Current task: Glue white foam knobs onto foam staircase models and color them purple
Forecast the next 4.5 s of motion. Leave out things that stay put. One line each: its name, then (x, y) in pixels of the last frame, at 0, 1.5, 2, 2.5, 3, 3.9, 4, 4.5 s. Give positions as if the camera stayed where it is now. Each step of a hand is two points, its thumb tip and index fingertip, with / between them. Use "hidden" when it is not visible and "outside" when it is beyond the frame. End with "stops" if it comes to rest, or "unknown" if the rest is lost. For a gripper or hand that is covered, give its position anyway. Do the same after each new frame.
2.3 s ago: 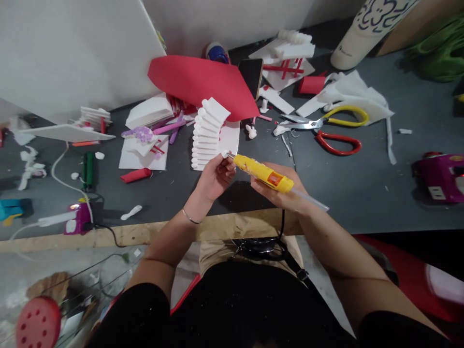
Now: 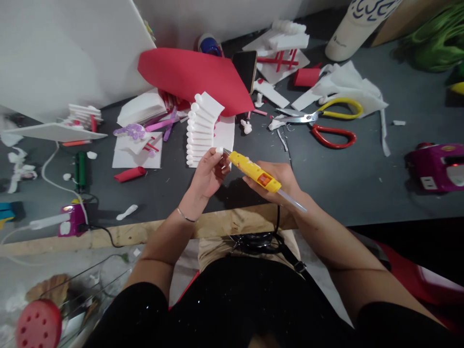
yellow hot glue gun: (255, 172) (249, 177) (249, 177) (248, 177) (265, 156) (243, 146) (244, 143) (253, 133)
small white foam knob: (219, 151) (219, 150) (219, 150) (218, 149) (230, 154) (221, 136) (223, 133) (234, 138)
left hand: (224, 149)/(217, 157) (226, 150)/(217, 156) (225, 153)/(216, 157) (224, 152)/(213, 157) (236, 160)/(224, 161) (229, 137)/(221, 141) (231, 133)/(225, 139) (238, 145)/(237, 143)
right hand: (239, 180)/(259, 183) (247, 181)/(257, 185) (247, 181)/(257, 185) (242, 184)/(257, 185) (244, 165)/(244, 161) (227, 154)/(238, 158) (227, 150)/(239, 155) (236, 140)/(245, 149)

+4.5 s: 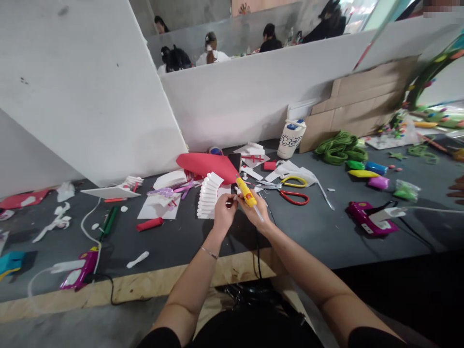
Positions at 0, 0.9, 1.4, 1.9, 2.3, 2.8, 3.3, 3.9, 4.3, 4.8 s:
yellow hot glue gun: (246, 193) (238, 210) (241, 201) (237, 210) (240, 215) stops
small white foam knob: (235, 196) (218, 191) (211, 190) (206, 182) (209, 180) (210, 177) (214, 178) stops
left hand: (238, 201)/(237, 200) (223, 192)/(219, 190) (215, 192)/(212, 189) (207, 185)/(205, 182) (207, 182)/(207, 180) (208, 180)/(210, 177) (213, 181)/(214, 178) (216, 181)/(215, 179) (214, 180)/(214, 178) (218, 181)/(216, 172)
right hand: (236, 197)/(243, 203) (229, 212)/(240, 217) (236, 206)/(243, 209) (241, 222)/(241, 213) (238, 200)/(235, 196) (226, 181)/(225, 178) (225, 183)/(224, 181) (225, 183)/(223, 182) (225, 183)/(223, 182) (223, 180)/(220, 177)

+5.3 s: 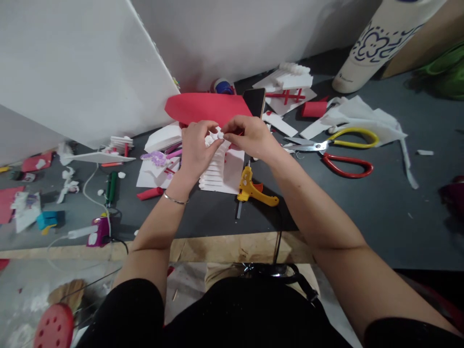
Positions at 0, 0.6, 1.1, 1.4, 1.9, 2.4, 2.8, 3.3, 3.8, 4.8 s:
small white foam knob: (220, 135) (215, 142) (209, 139) (210, 144) (212, 143) (212, 144) (212, 144) (211, 138) stops
left hand: (226, 138)/(218, 130) (221, 138)/(217, 138) (208, 144)/(201, 139) (214, 148)/(211, 141) (216, 149)/(213, 142) (216, 149)/(214, 142) (216, 150)/(215, 142) (215, 145)/(216, 142) (216, 143)/(216, 133) (220, 140)/(217, 131)

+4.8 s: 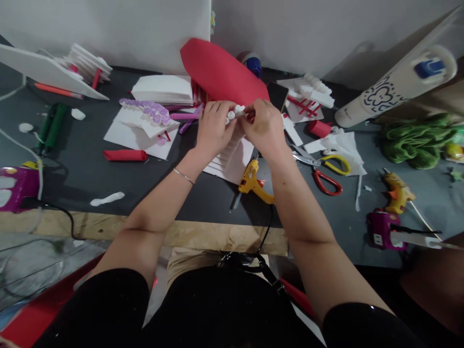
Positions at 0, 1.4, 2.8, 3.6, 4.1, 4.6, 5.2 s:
yellow hot glue gun: (252, 180) (248, 176) (320, 182) (317, 173) (309, 169) (300, 169) (301, 169)
small white foam knob: (231, 115) (254, 157) (256, 163) (254, 161) (253, 158) hidden hidden
white curved foam staircase model: (228, 146) (226, 133) stops
left hand: (237, 121)/(236, 110) (257, 164)/(253, 155) (259, 167)/(251, 162) (259, 169)/(253, 160) (260, 163)/(251, 155) (296, 234)/(311, 243) (290, 225)/(301, 225)
right hand: (239, 117)/(240, 116) (250, 191)/(252, 176) (315, 186)/(306, 203) (333, 181)/(302, 192) (315, 176)/(290, 179) (282, 171)/(286, 177) (284, 171)/(288, 178)

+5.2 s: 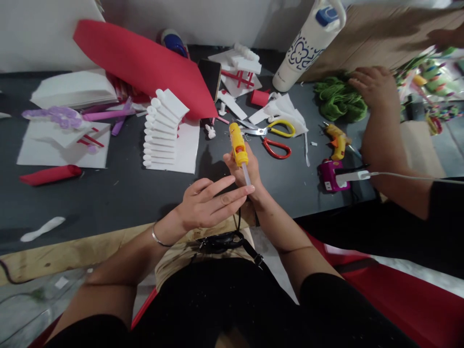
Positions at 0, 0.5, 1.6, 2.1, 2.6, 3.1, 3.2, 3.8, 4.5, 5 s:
yellow hot glue gun: (239, 146) (237, 148) (248, 151) (244, 160) (234, 173) (235, 163) (235, 162) (237, 157) (244, 153) (244, 150)
small white foam knob: hidden hidden (208, 160) (199, 152) (195, 151) (196, 148) (196, 148) (194, 148) (193, 146) (200, 152)
left hand: (236, 201)/(243, 199) (235, 207)/(250, 213) (214, 163)/(206, 156) (205, 156)/(195, 149) (201, 155)/(195, 145) (200, 154)/(196, 148) (199, 154)/(196, 149) (197, 153)/(192, 152) (197, 152)/(191, 151) (206, 157)/(200, 154)
right hand: (220, 152)/(233, 157) (221, 156)/(225, 161) (233, 152)/(234, 166) (223, 168)/(232, 177) (212, 180)/(226, 185) (218, 170)/(230, 181) (220, 168)/(232, 182) (248, 149)/(246, 176) (266, 141)/(244, 162) (270, 138)/(241, 162)

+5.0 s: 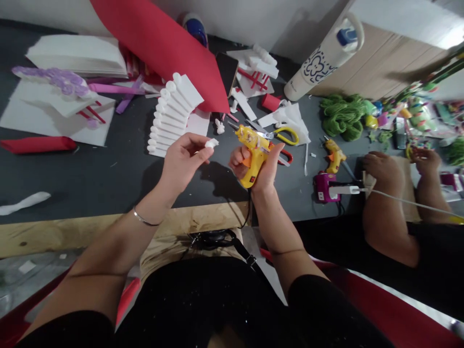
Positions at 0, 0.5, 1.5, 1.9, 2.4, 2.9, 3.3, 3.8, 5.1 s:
yellow hot glue gun: (254, 148) (255, 142) (254, 140) (254, 143) (236, 147) (221, 157) stops
small white foam knob: (212, 143) hidden hidden (220, 156) (214, 150) (211, 150) (215, 152) (210, 154) (188, 170)
left hand: (217, 149)/(210, 146) (235, 188)/(243, 188) (239, 184)/(243, 183) (224, 159)/(219, 155) (215, 154)/(213, 148) (213, 153)/(212, 148) (220, 156)/(217, 151) (217, 155)/(210, 155) (190, 177)/(189, 177)
right hand: (285, 140)/(249, 160) (290, 147)/(240, 151) (277, 144)/(234, 150) (273, 143)/(237, 151) (222, 158)/(235, 152) (224, 163)/(228, 155) (217, 153)/(215, 156) (221, 157)/(213, 159) (257, 146)/(256, 135)

